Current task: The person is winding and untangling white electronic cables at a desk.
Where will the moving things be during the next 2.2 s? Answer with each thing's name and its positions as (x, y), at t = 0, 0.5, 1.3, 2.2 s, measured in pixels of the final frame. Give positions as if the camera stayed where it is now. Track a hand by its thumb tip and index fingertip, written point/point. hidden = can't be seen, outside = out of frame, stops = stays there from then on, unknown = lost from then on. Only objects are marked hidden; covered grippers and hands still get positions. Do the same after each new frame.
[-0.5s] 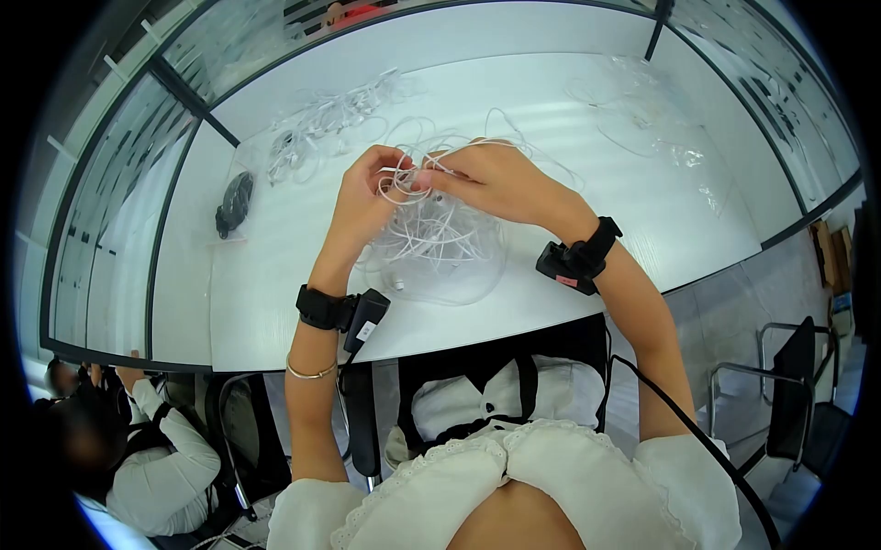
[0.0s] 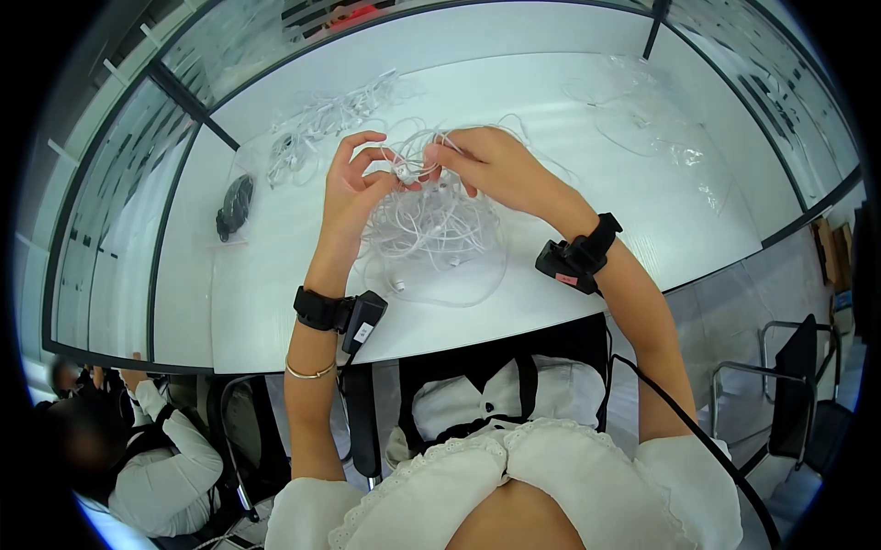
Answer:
tangled bunch of white earphone cables: (429, 210) (434, 203) (442, 201) (455, 232)
left hand: (395, 178)/(387, 136) (403, 185)/(408, 156) (403, 162)/(406, 163) (454, 222)/(440, 196)
right hand: (434, 150)/(442, 176) (495, 68)/(473, 101) (526, 44)/(496, 74) (489, 70)/(469, 104)

